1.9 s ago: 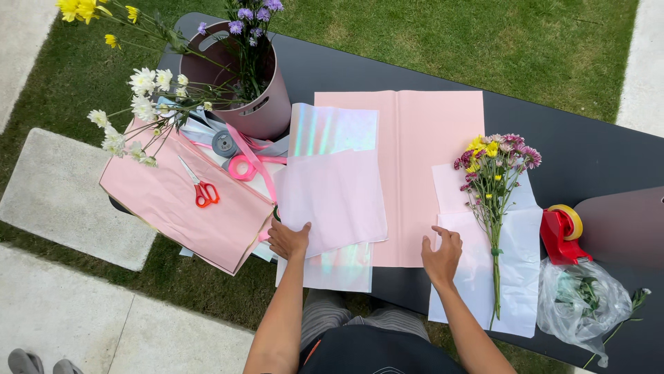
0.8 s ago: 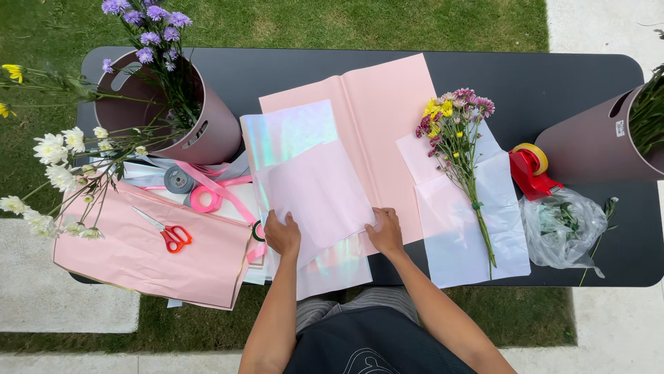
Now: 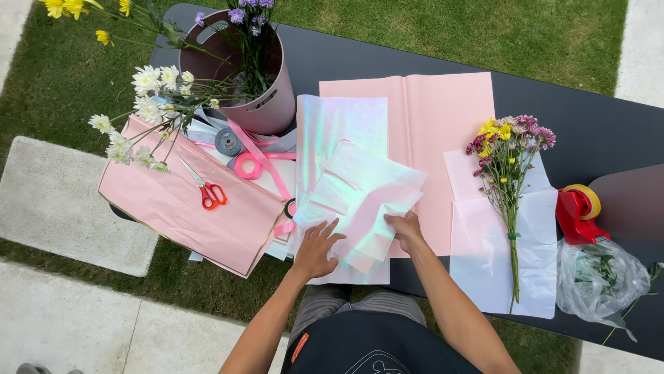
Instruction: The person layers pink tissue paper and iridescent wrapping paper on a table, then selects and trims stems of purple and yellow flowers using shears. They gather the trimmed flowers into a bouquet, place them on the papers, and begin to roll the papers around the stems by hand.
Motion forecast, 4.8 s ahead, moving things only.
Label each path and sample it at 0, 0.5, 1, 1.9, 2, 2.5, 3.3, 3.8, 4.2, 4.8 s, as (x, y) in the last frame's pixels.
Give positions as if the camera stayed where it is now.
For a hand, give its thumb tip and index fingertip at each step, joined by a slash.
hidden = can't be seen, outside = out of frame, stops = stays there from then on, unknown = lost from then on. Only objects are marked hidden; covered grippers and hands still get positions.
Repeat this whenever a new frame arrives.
small translucent pale pink sheet: (361, 203) (353, 199) (265, 190) (300, 199) (298, 202) (351, 191) (272, 191) (261, 191) (270, 191) (263, 193)
small iridescent sheets: (365, 220) (356, 220) (297, 203) (324, 189) (324, 188) (268, 188) (299, 149) (302, 164) (313, 168) (314, 177)
large iridescent wrapping sheet: (342, 140) (342, 140) (344, 189) (407, 187) stops
red-handled shears with dark blades: hidden hidden hidden hidden hidden (307, 232) (307, 232) (309, 231) (347, 230) (309, 215)
left hand: (333, 258)/(342, 239) (335, 220)/(316, 221) (263, 217)/(249, 220) (296, 213)/(307, 230) (294, 210)/(306, 227) (240, 202)/(241, 211) (255, 200)/(247, 202) (285, 221)/(280, 201) (296, 226)/(294, 201) (318, 235)/(319, 230)
right hand: (383, 215)/(395, 212) (373, 220)/(371, 219) (372, 223)/(397, 219) (308, 235)/(320, 205) (320, 225)/(323, 209) (364, 202)/(372, 199) (334, 201)/(335, 194) (310, 239)/(319, 243) (345, 250)/(355, 252) (377, 228)/(382, 221)

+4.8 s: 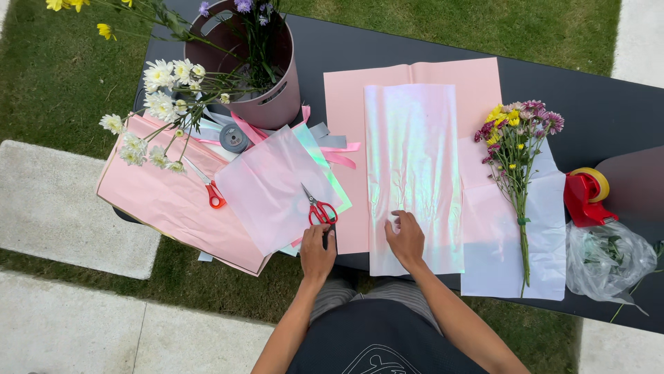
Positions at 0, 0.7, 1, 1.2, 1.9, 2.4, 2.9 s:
large iridescent wrapping sheet: (414, 180) (410, 182) (412, 183) (411, 183) (428, 188) (380, 182) (392, 178)
left hand: (330, 232)/(329, 226) (397, 233)/(381, 218) (396, 229)/(379, 216) (398, 230)/(381, 217) (407, 208)/(399, 206) (307, 202)/(300, 201) (301, 201)/(294, 200)
right hand: (388, 222)/(392, 215) (438, 236)/(450, 234) (447, 238)/(457, 234) (448, 236)/(453, 234) (398, 236)/(396, 238) (441, 225)/(460, 224) (478, 216)/(481, 218)

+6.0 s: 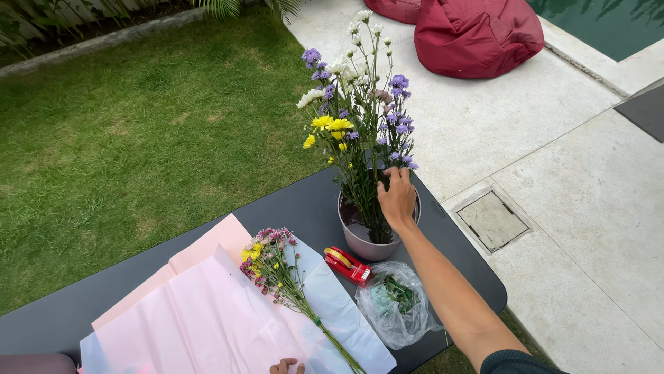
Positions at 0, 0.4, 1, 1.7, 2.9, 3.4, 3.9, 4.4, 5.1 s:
long stem of purple flowers: (397, 140) (397, 140) (383, 151) (382, 143) (304, 135) (241, 165) (237, 152) (257, 149) (262, 143)
right hand: (383, 183)/(388, 174) (355, 178)/(358, 167) (364, 195)/(367, 198) (386, 210)/(395, 195) (361, 188)/(359, 177) (378, 214)/(382, 216) (370, 220)/(373, 215) (372, 219)/(375, 214) (376, 218)/(371, 211)

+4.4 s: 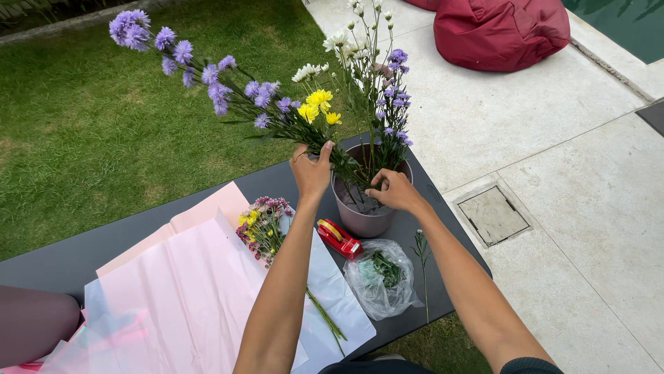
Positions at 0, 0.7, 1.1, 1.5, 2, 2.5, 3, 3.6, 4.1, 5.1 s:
long stem of purple flowers: (265, 112) (269, 108) (261, 112) (263, 115) (345, 86) (348, 244) (328, 340) (363, 358) (420, 342) (467, 307)
left hand: (325, 145)/(310, 146) (327, 138)/(312, 137) (316, 144)/(308, 145) (320, 141)/(318, 150) (394, 124)/(370, 115) (409, 294)/(402, 283) (395, 371)/(373, 358) outside/(405, 372) outside/(459, 373) outside
right hand: (371, 192)/(374, 188) (374, 192)/(371, 185) (374, 186)/(380, 187) (378, 193)/(374, 185) (413, 192)/(412, 185) (493, 358)/(504, 354) outside outside outside outside

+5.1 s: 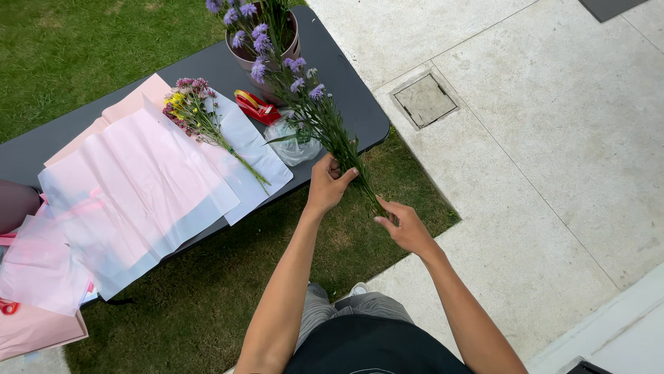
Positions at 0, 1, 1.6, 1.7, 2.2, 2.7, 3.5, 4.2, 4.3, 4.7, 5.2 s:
long stem of purple flowers: (309, 104) (316, 115) (256, 184) (260, 191) (259, 197) (260, 177) (219, 149) (221, 142) (228, 145) stops
tied bouquet of yellow and magenta flowers: (211, 127) (211, 127) (211, 127) (211, 127) (211, 127) (211, 127) (211, 127) (211, 127) (211, 127) (211, 127) (219, 137)
left hand: (352, 168)/(346, 164) (383, 191)/(366, 199) (341, 191)/(341, 191) (339, 200)/(337, 200) (347, 210)/(345, 209) (355, 214)/(353, 214) (267, 204)/(267, 200) (259, 175)/(260, 174) (263, 176)/(264, 178) (255, 172)/(252, 176) (260, 170)/(251, 175)
right hand: (378, 218)/(376, 198) (384, 215)/(374, 200) (393, 210)/(393, 217) (382, 209)/(377, 206) (380, 221)/(374, 225) (368, 238)/(374, 217) (291, 220)/(283, 215) (273, 191)/(269, 192) (275, 191)/(272, 192) (269, 179)/(272, 178) (261, 180)/(261, 172)

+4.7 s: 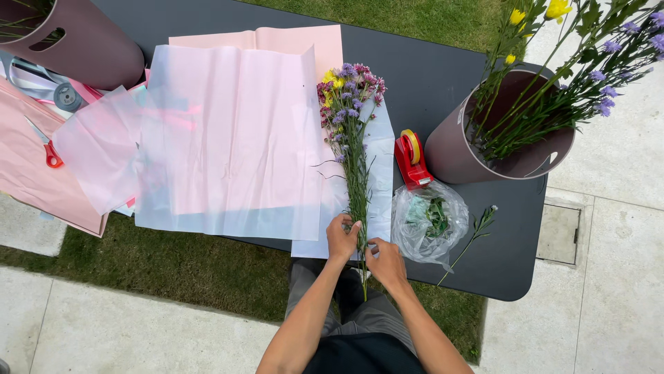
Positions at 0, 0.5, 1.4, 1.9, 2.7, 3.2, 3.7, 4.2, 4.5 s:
long stem of purple flowers: (354, 166) (354, 166) (353, 165) (358, 158) (390, 129) (387, 119) (345, 109) (343, 131) (336, 124)
tied bouquet of yellow and magenta flowers: (348, 127) (348, 145) (349, 143) (358, 137) (363, 100) (361, 82) (319, 77) (323, 112) (321, 106)
left hand: (357, 220)/(349, 217) (362, 221)/(348, 211) (361, 206)/(350, 200) (362, 218)/(359, 206) (360, 215)/(355, 201) (353, 212)/(351, 196) (340, 188)/(333, 161) (349, 177)/(340, 168) (346, 173)/(337, 161)
right hand: (366, 249)/(367, 242) (356, 236)/(362, 223) (353, 231)/(366, 226) (359, 238)/(364, 230) (358, 213)/(354, 199) (355, 209)/(349, 201) (363, 191)/(352, 182) (348, 196)/(343, 185) (359, 206)/(359, 188)

